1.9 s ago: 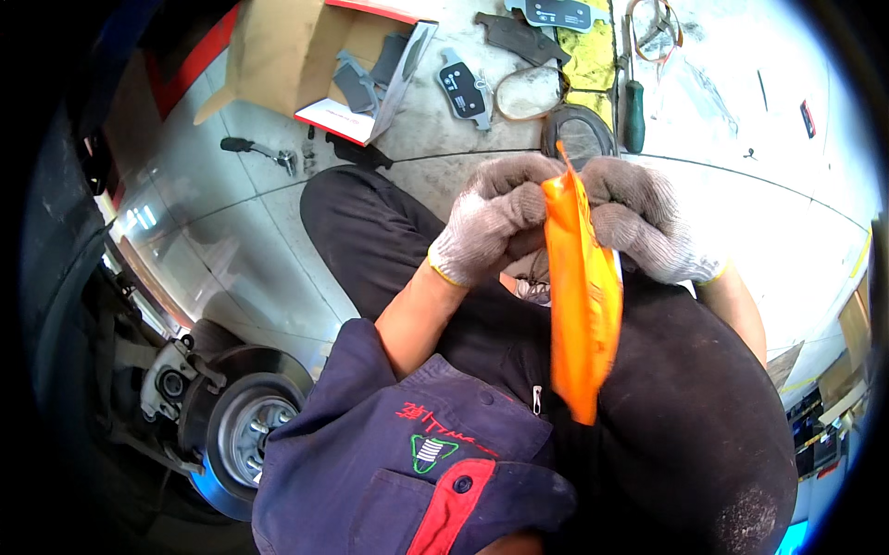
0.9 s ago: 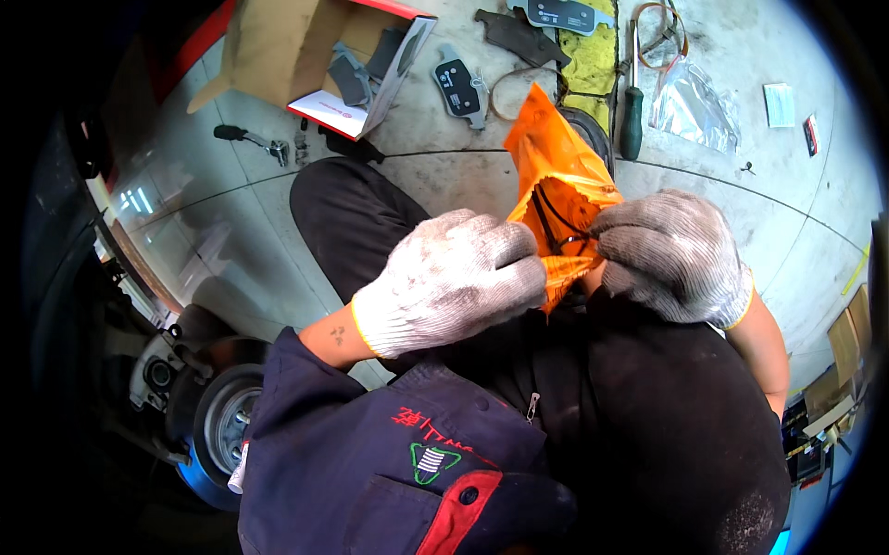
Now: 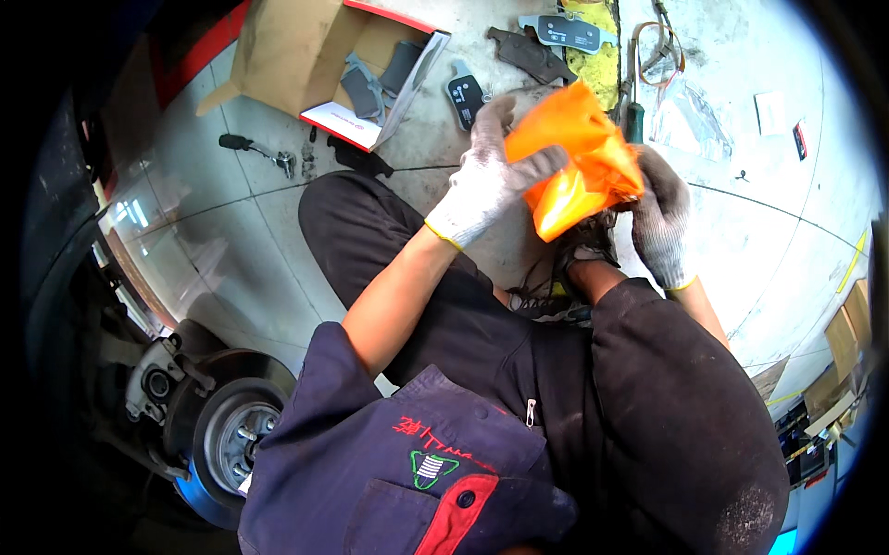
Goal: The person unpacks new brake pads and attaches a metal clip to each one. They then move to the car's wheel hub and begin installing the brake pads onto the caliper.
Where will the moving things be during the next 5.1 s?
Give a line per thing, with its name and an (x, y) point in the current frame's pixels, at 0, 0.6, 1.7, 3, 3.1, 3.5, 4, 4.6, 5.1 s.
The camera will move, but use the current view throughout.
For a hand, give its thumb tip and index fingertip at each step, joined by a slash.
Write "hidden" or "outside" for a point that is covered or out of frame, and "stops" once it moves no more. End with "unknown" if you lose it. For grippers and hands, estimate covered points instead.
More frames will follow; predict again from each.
orange plastic bag: (576, 160) (468, 59) hidden hidden hidden hidden hidden hidden hidden
black brake wear sensor cable: (711, 168) (773, 138) (639, 131) (624, 169) (624, 173) (635, 177) (629, 198) (627, 199) (578, 154)
left hand: (558, 156)/(500, 102) (390, 92)/(435, 100) (577, 129)/(579, 71) (606, 203)/(626, 112) (609, 206)/(631, 115) (620, 213)/(630, 143) (580, 179)/(585, 154) (588, 190)/(585, 161) (501, 114)/(465, 57)
right hand: (629, 177)/(622, 154) (775, 177)/(764, 179) (708, 139)/(678, 124) (626, 207)/(638, 162) (628, 206)/(637, 164) (699, 171)/(672, 153) (712, 163)/(680, 152) (736, 167)/(724, 146) (653, 206)/(663, 194)

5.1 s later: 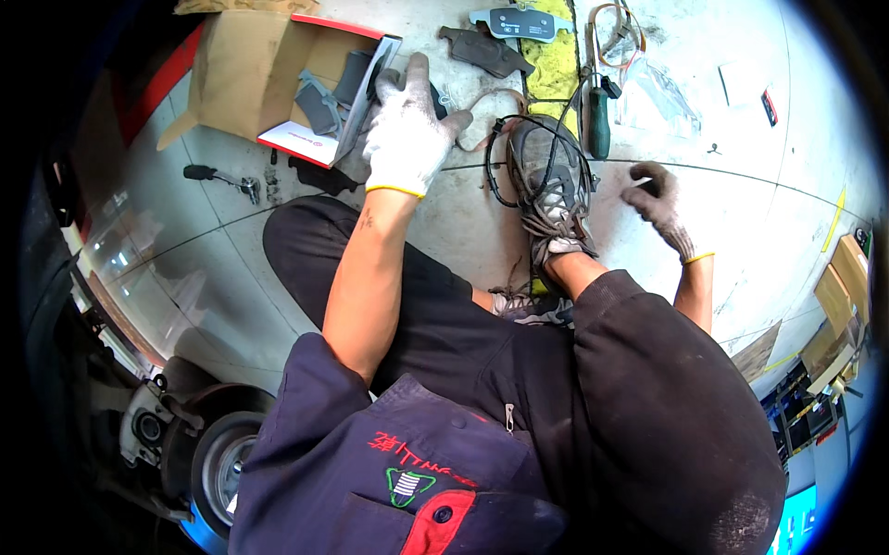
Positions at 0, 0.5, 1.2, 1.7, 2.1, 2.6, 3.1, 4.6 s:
black brake wear sensor cable: (545, 146) (541, 121) (576, 113) (591, 96) (589, 85) (578, 83) (566, 84) (564, 86)
gray brake pad with black backing and spring clip: (435, 101) (429, 92) (506, 120) (534, 146) (544, 217) (546, 224) (523, 194) (537, 194)
left hand: (461, 113)/(419, 59) (460, 110)/(409, 51) (528, 153)/(509, 75) (508, 138)/(549, 111) (563, 218)/(563, 170) (551, 233)/(559, 178) (553, 207)/(540, 146) (539, 182)/(549, 147)
right hand: (627, 190)/(635, 177) (682, 153)/(680, 138) (764, 160)/(738, 120) (647, 152)/(618, 137) (651, 174)/(640, 144) (605, 223)/(608, 171) (588, 220)/(582, 153) (598, 200)/(591, 150)

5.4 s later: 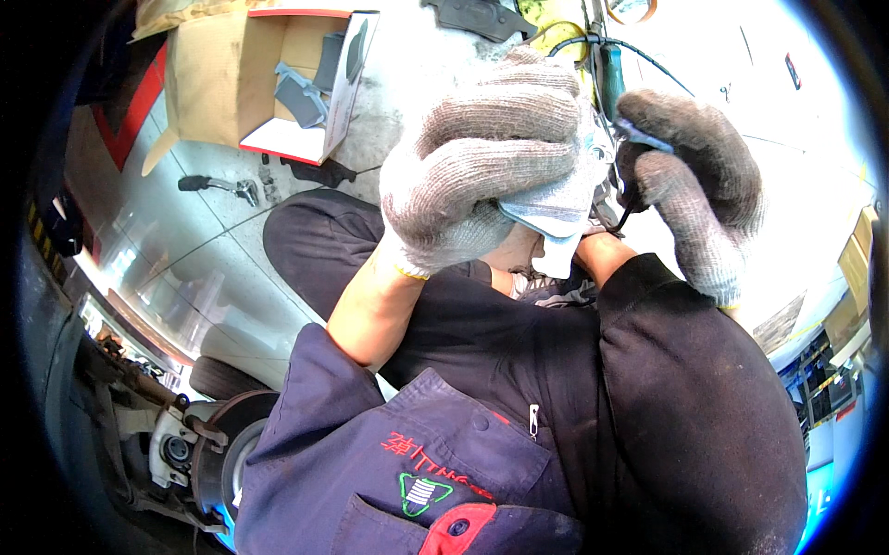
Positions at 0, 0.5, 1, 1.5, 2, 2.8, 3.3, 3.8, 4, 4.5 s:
black brake wear sensor cable: (572, 42) (572, 41) (572, 42) (566, 46) (561, 45) (556, 45) (562, 48) (560, 51) (546, 49) (555, 48)
gray brake pad with black backing and spring clip: (558, 194) (544, 193) (532, 181) (524, 127) (530, 215) (535, 221) (558, 134) (547, 165) (537, 154) (553, 154)
left hand: (559, 195)/(565, 156) (562, 214)/(552, 157) (560, 204)/(541, 123) (557, 175)/(523, 94) (563, 196)/(569, 147) (561, 213)/(573, 153) (573, 145)/(555, 102) (546, 147)/(561, 125) (534, 138)/(553, 111) (559, 140)/(574, 113)
right hand: (649, 172)/(639, 100) (631, 181)/(626, 104) (635, 174)/(628, 96) (630, 147)/(600, 101) (616, 205)/(596, 144) (611, 213)/(597, 159) (568, 208)/(567, 154) (576, 218)/(556, 170) (574, 194)/(545, 159) (559, 167)/(551, 156)

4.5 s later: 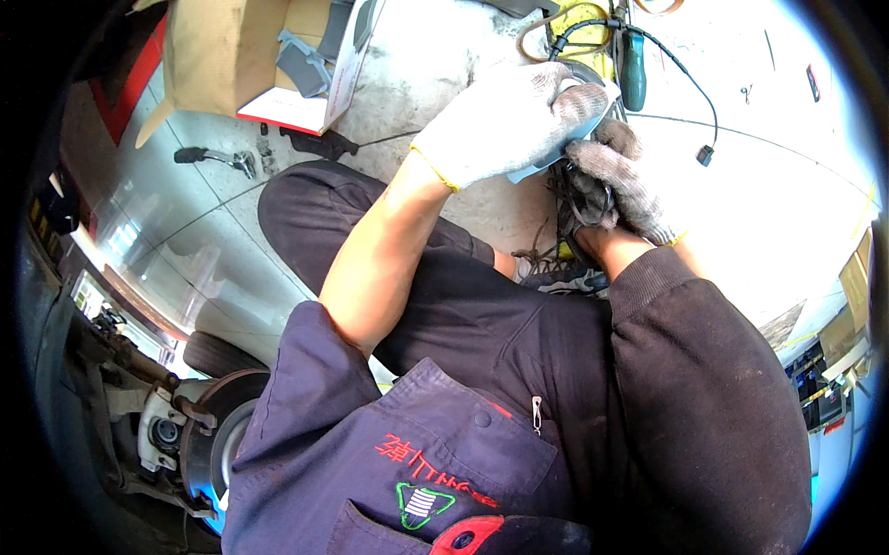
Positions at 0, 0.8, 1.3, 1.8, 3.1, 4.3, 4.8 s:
black brake wear sensor cable: (575, 28) (570, 20) (564, 169) (563, 177) (593, 129) (620, 191) (620, 197)
gray brake pad with black backing and spring clip: (567, 136) (579, 106) (578, 100) (584, 101) (599, 77) (584, 100) (584, 73)
left hand: (574, 122)/(591, 95) (575, 69)/(562, 63) (566, 74)/(558, 68) (575, 84)/(562, 81) (589, 50)/(576, 29) (633, 35)/(619, 1) (674, 59)/outside
right hand: (572, 150)/(564, 139) (590, 139)/(573, 134) (563, 152)/(560, 144) (574, 163)/(572, 124) (561, 161)/(581, 98) (705, 143)/(656, 120) (649, 159)/(638, 102)

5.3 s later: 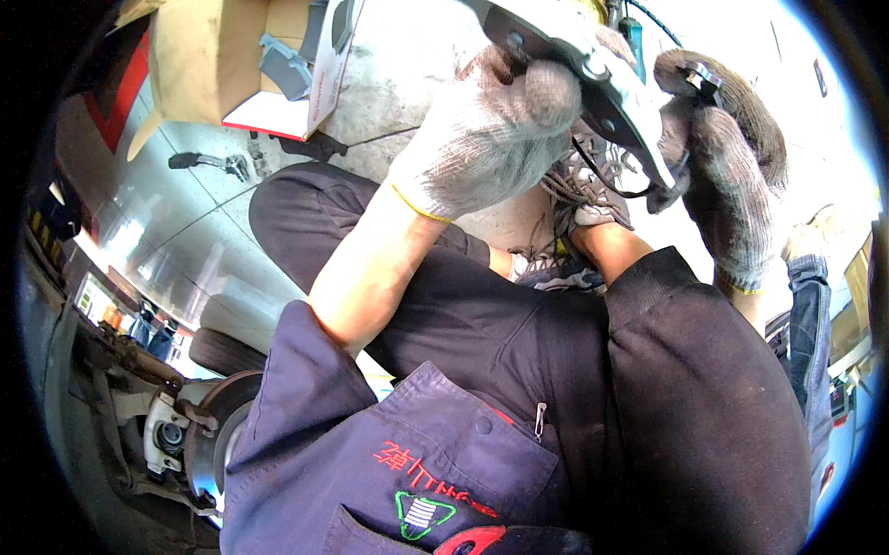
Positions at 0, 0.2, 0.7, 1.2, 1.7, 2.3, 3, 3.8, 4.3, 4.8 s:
black brake wear sensor cable: (608, 185) (605, 180) (611, 157) (631, 132) (613, 144) (624, 167) (638, 145) (621, 164) (553, 66) (558, 54)
gray brake pad with black backing and spring clip: (583, 76) (558, 56) (566, 68) (573, 54) (580, 85) (598, 110) (585, 109) (595, 125) (613, 140) (603, 147)
left hand: (579, 89)/(595, 47) (525, 72)/(557, 43) (548, 79)/(544, 18) (707, 107)/outside (640, 123)/(615, 2) (563, 152)/(598, 65) (581, 160)/(598, 79) (602, 121)/(599, 102) (636, 180)/(622, 116) (627, 229)/(639, 123)
right hand: (719, 152)/(680, 87) (722, 172)/(686, 98) (723, 169)/(673, 95) (670, 134)/(663, 76) (630, 153)/(668, 61) (604, 159)/(637, 72) (586, 167)/(602, 78) (607, 131)/(603, 117) (637, 161)/(641, 116) (645, 198)/(655, 98)

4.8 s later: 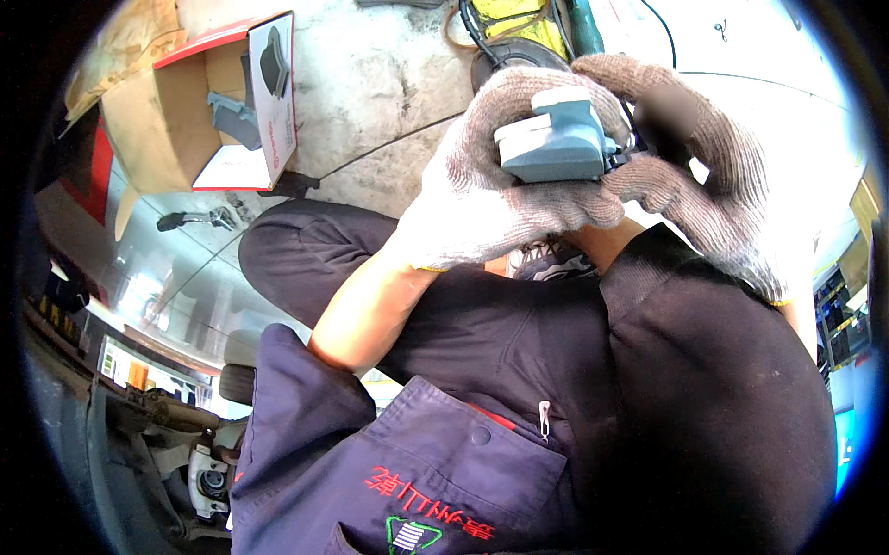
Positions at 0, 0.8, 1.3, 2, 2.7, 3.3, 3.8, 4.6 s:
black brake wear sensor cable: (486, 49) (545, 88) (562, 82) (576, 83) (583, 82) (581, 81) (588, 85) (561, 85)
gray brake pad with black backing and spring clip: (556, 143) (561, 197) (550, 175) (524, 119) (533, 138) (512, 115) (534, 135) (505, 196)
left hand: (598, 227)/(591, 108) (576, 241)/(607, 169) (571, 218)/(586, 154) (560, 169)/(534, 89) (583, 206)/(555, 94) (569, 176)/(523, 73) (562, 200)/(554, 100) (548, 243)/(551, 164)
right hand: (614, 188)/(608, 72) (605, 237)/(595, 184) (597, 210)/(597, 163) (588, 170)/(593, 115) (592, 177)/(590, 123) (595, 173)/(582, 104) (601, 191)/(598, 131) (590, 219)/(580, 167)

